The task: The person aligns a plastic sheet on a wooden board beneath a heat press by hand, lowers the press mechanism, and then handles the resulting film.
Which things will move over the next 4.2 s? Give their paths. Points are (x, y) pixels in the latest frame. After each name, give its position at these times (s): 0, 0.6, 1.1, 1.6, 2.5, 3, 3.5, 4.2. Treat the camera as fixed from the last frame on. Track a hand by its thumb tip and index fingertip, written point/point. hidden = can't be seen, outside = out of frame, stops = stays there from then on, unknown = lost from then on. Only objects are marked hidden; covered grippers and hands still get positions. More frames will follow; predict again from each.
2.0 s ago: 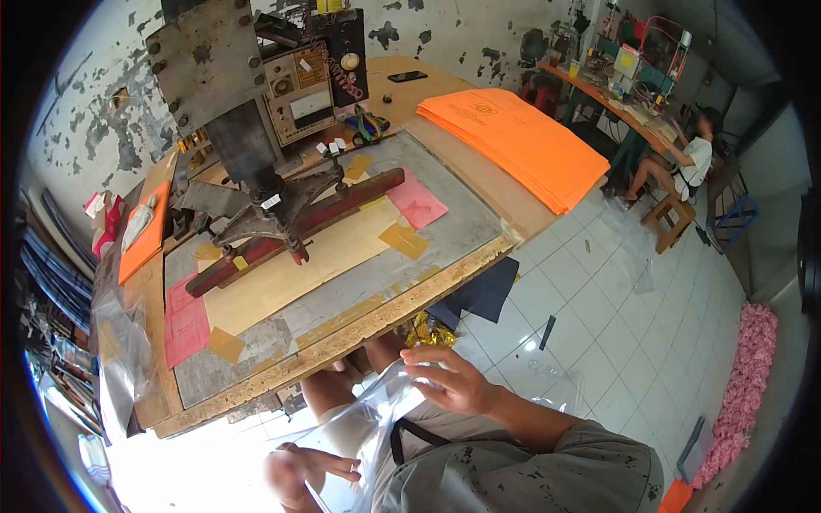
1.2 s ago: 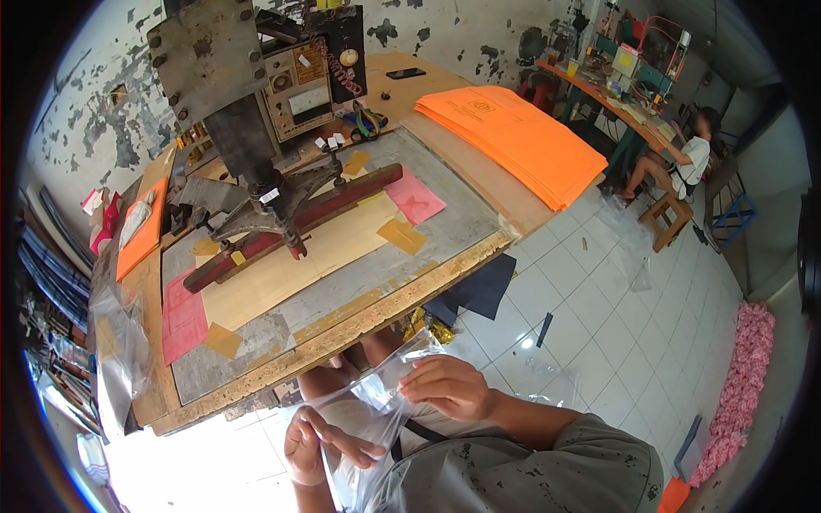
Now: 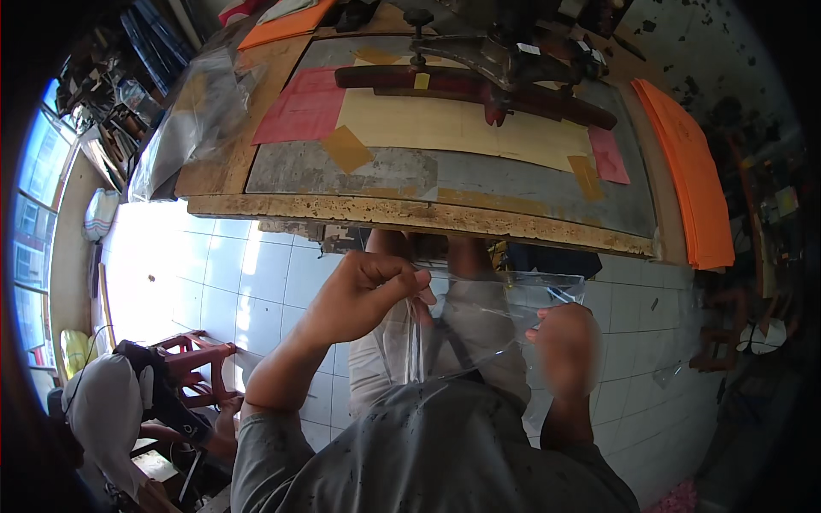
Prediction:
clear plastic sheet: (475, 331) (478, 363) (481, 381) (485, 376) (509, 353) (514, 346) (515, 280) (507, 287)
left hand: (425, 278)/(424, 302) (484, 295)/(483, 283) (533, 324)/(542, 300) (529, 326)/(547, 291) (486, 317)/(477, 306) (478, 313)/(471, 301) (436, 223)/(435, 199) (428, 196)/(431, 171)
right hand: (540, 327)/(534, 334) (569, 299)/(565, 300) (549, 327)/(560, 280) (550, 305)/(549, 282) (585, 281)/(580, 273) (588, 274)/(585, 266) (641, 233)/(634, 229) (639, 213)/(631, 209)

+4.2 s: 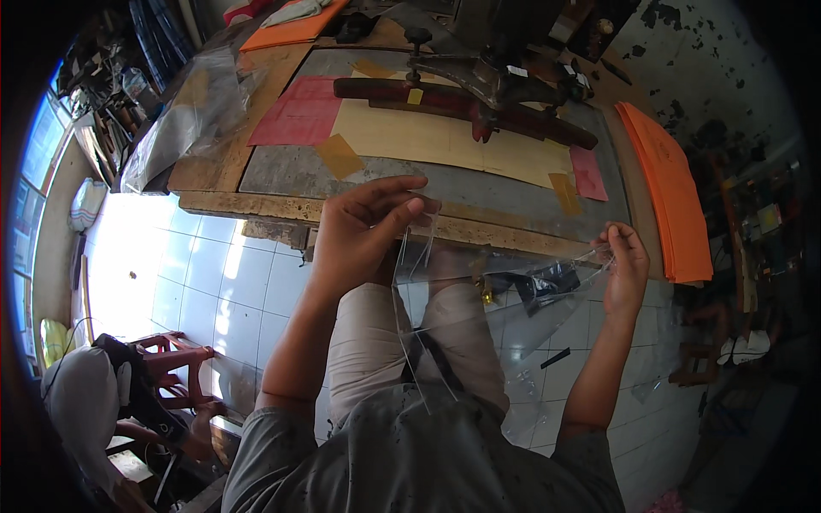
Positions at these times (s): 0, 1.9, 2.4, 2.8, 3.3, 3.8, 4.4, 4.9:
clear plastic sheet: (488, 295) (472, 222) (478, 230) (470, 272) (491, 312) (474, 288) (460, 227) (465, 238)
left hand: (417, 205)/(420, 182) (393, 148)/(400, 139) (386, 144)/(396, 140) (354, 175)/(368, 164) (349, 161)/(362, 144) (363, 148)/(372, 133) (376, 156)/(370, 132) (383, 160)/(391, 164)
right hand: (615, 228)/(608, 225) (542, 169)/(543, 164) (564, 175)/(563, 176) (593, 196)/(584, 198) (640, 213)/(632, 211) (593, 182)/(592, 189) (557, 178)/(562, 180) (563, 179)/(561, 181)

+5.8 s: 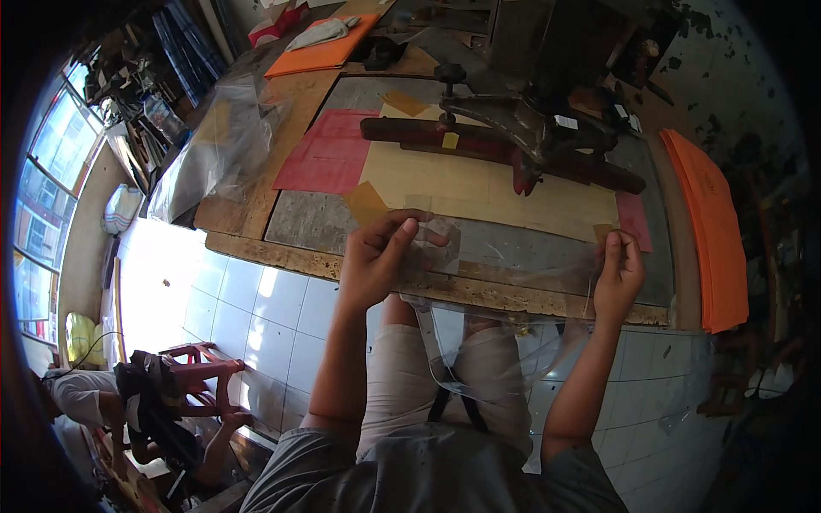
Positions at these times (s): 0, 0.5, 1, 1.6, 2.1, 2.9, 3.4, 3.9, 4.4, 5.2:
left hand: (413, 220)/(428, 215) (405, 219)/(420, 217) (401, 214)/(416, 212) (403, 213)/(414, 211) (405, 212)/(416, 211) (407, 212)/(423, 213) (406, 213)/(424, 215) (405, 214)/(424, 216) stops
right hand: (614, 233)/(605, 237) (613, 238)/(604, 240) (614, 239)/(603, 245) (589, 241)/(587, 243) (592, 241)/(591, 241) (595, 243)/(595, 241) (597, 242)/(597, 241) (598, 243)/(598, 242) (598, 242)/(597, 242) (605, 239)/(595, 240)

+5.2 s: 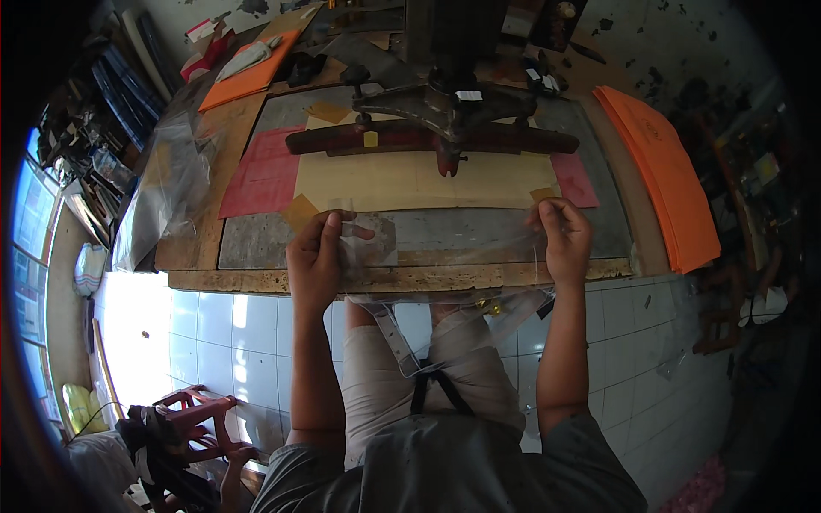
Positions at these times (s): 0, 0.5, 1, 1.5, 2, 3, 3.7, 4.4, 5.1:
clear plastic sheet: (439, 285) (444, 316) (441, 360) (456, 268) (457, 258) (452, 257) (453, 251) (457, 241) (457, 242)
left hand: (333, 215)/(353, 216) (313, 225)/(335, 227) (285, 236)/(310, 230) (356, 190)/(357, 195) (361, 184)/(360, 183) (361, 197)/(362, 187) (361, 189)/(362, 178) (362, 180)/(366, 168) (363, 179)/(365, 168)
right hand: (543, 203)/(534, 207) (565, 229)/(553, 230) (590, 243)/(575, 240) (540, 179)/(541, 175) (520, 175)/(521, 167) (537, 199)/(526, 184) (539, 196)/(526, 179) (540, 192)/(527, 168) (541, 192)/(527, 167)

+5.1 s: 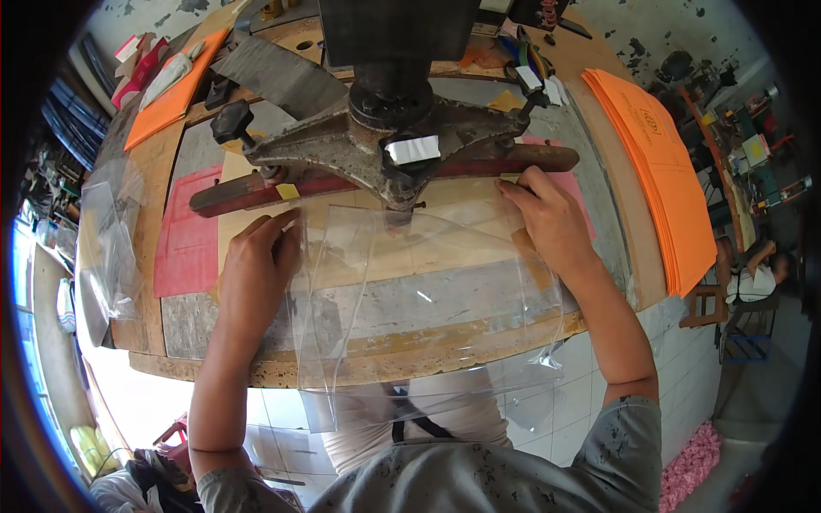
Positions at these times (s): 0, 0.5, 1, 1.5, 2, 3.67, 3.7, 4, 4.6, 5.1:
left hand: (291, 235)/(293, 215) (294, 232)/(293, 215) (296, 231)/(296, 211) (293, 231)/(287, 217) (293, 233)/(285, 220) (281, 234)/(280, 223) (278, 235)/(278, 223) (284, 231)/(287, 215) stops
right hand: (523, 217)/(505, 187) (526, 202)/(509, 182) (522, 197)/(506, 177) (523, 197)/(507, 178) (525, 197)/(509, 181) (515, 198)/(504, 180) stops

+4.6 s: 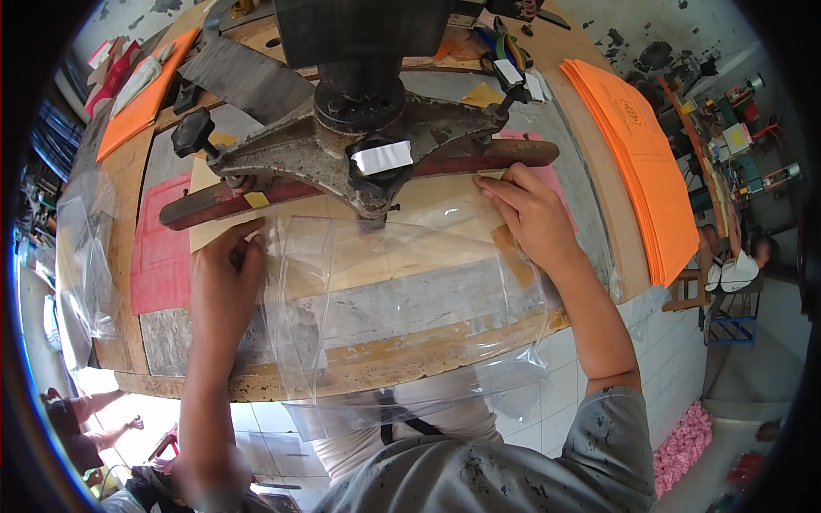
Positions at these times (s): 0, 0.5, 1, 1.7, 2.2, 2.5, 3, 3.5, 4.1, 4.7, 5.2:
clear plastic sheet: (395, 310) (398, 310) (396, 301) (399, 303) (401, 301) (397, 292) (398, 290) (401, 295) (402, 287) (401, 281) (402, 279)

